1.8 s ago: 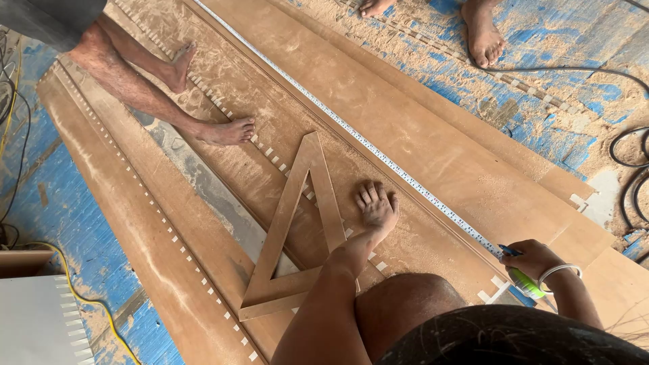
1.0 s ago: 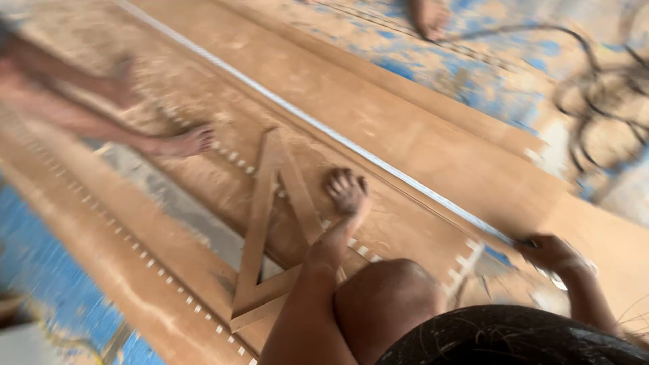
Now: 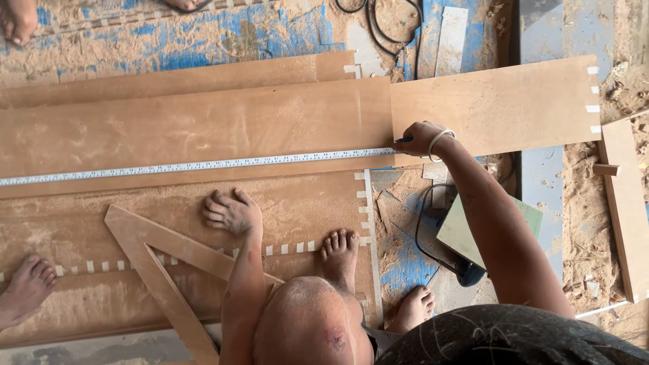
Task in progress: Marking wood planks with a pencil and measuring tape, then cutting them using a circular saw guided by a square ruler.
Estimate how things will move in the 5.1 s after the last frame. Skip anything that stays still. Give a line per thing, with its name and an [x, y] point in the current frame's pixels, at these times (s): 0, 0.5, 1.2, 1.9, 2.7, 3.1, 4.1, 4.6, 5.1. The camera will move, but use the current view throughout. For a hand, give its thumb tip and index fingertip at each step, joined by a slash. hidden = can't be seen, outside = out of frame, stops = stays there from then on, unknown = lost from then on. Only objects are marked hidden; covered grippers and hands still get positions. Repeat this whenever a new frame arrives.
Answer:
green and silver tape measure: [406, 148] [399, 144] [398, 140] [403, 142] [406, 132] [403, 138] [435, 144] stops
blue pencil: [405, 140] [420, 127] [419, 125] [406, 114] [457, 139] [412, 126] [438, 145] stops
left hand: [238, 189]/[212, 192] [241, 192]/[214, 191] [348, 243]/[346, 246] [341, 169]/[330, 149] stops
right hand: [393, 148]/[407, 147] [387, 148]/[394, 135] [390, 149]/[397, 135] [396, 121]/[403, 114] [449, 124]/[442, 126] [394, 146]/[403, 117] [426, 145]/[433, 145] stops

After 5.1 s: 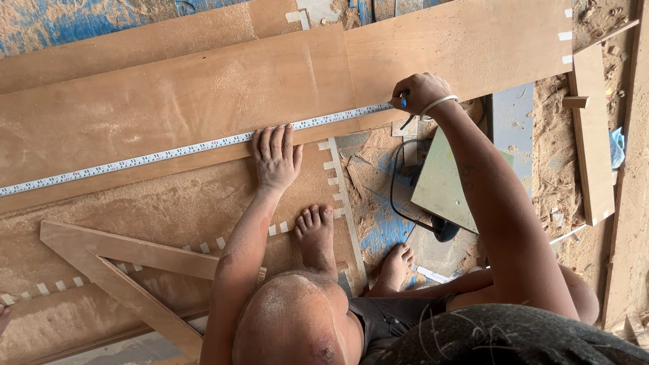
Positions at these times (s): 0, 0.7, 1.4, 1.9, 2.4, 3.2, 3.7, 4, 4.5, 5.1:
green and silver tape measure: [402, 101] [400, 103] [400, 102] [400, 99] [409, 95] [397, 66] [392, 69] [386, 60] stops
blue pencil: [404, 100] [403, 102] [403, 102] [403, 100] [404, 97] [391, 67] [390, 69] [390, 67] [389, 64] [388, 60]
left hand: [302, 146]/[289, 126] [302, 146]/[287, 127] [300, 145]/[287, 126] [300, 143]/[287, 124] [297, 158]/[277, 138] [275, 135]/[248, 115] [271, 138]/[242, 113] stops
right hand: [396, 103]/[398, 101] [397, 103]/[399, 101] [394, 101]/[398, 100] [396, 98]/[397, 98] [398, 96]/[398, 93] [393, 71]/[390, 71] [385, 85]/[388, 77] [381, 73]/[384, 67] [380, 73]/[383, 67] [383, 80]/[386, 71]

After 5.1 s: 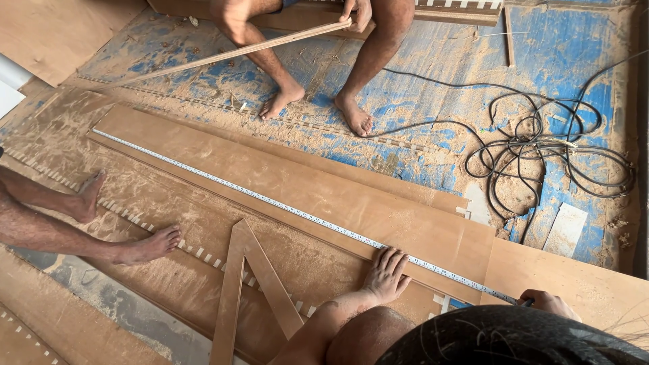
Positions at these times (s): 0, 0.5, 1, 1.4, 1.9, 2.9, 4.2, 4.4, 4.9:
green and silver tape measure: [526, 301] [528, 309] [548, 342] outside outside outside outside stops
blue pencil: [526, 302] [527, 311] [536, 339] [544, 364] outside outside outside stops
left hand: [411, 280]/[404, 253] [413, 283]/[406, 257] [419, 306]/[415, 284] [416, 324]/[412, 298] [409, 325]/[405, 299] [408, 327]/[406, 301] stops
right hand: [516, 312]/[522, 310] [522, 317]/[524, 316] [549, 354]/[553, 356] [538, 360]/[539, 359] outside outside stops

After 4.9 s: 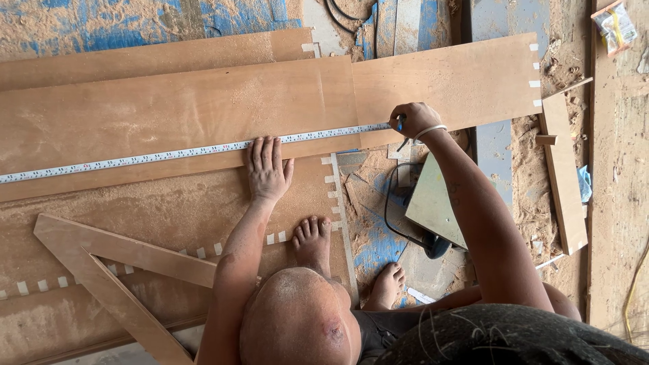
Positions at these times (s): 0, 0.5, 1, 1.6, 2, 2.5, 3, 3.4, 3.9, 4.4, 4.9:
green and silver tape measure: [399, 124] [400, 123] [400, 123] [398, 123] [397, 123] [397, 122] [398, 124] [385, 127] [367, 130] [366, 129] [362, 130]
blue pencil: [400, 124] [402, 123] [403, 123] [401, 123] [401, 123] [401, 124] [400, 125] [389, 127] [370, 130] [368, 129] [364, 130]
right hand: [390, 123]/[394, 121] [391, 124]/[397, 121] [392, 122]/[397, 120] [390, 122]/[396, 119] [391, 123]/[396, 120] [391, 123]/[395, 120] [392, 124]/[395, 122] [377, 125]/[384, 124] [361, 127]/[364, 126] stops

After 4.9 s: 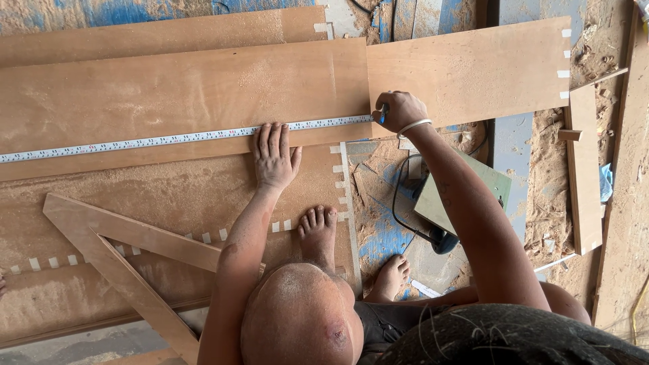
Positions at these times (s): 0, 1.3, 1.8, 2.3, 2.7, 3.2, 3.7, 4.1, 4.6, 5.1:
right hand: [376, 113]/[381, 110] [368, 115]/[363, 110] [364, 115]/[360, 113] [362, 115]/[358, 114] [361, 115]/[357, 114] [359, 116]/[357, 115] [358, 113]/[358, 111] [359, 112]/[360, 107] [359, 112]/[356, 108] [360, 106]/[356, 101]

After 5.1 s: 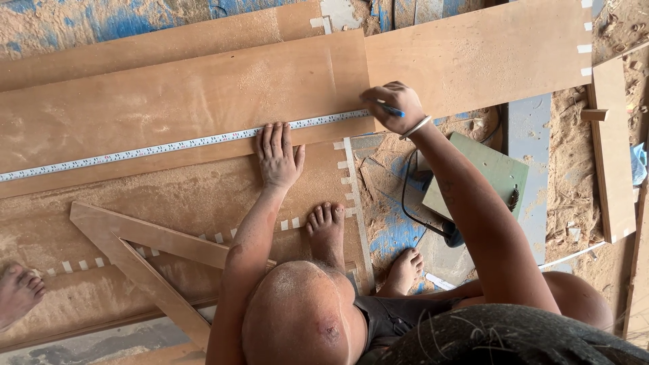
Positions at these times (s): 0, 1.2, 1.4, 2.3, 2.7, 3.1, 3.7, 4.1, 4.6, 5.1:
blue pencil: [386, 108] [376, 139] [317, 180] [384, 92] [360, 128] [360, 192] [381, 195] [393, 142] [375, 143] [375, 139]
left hand: [303, 145]/[284, 123] [292, 148]/[271, 133] [291, 145]/[267, 125] [279, 133]/[252, 106] [281, 138]/[267, 125] [296, 159]/[276, 135] [298, 165]/[278, 142] [301, 166]/[281, 143] stops
right hand: [368, 104]/[365, 99] [373, 141]/[369, 131] [296, 203]/[289, 201] [377, 73]/[356, 62] [367, 119]/[344, 122] [333, 189]/[328, 183] [359, 177]/[352, 171] [377, 137]/[369, 129] [365, 145]/[359, 136] [364, 142]/[358, 136]

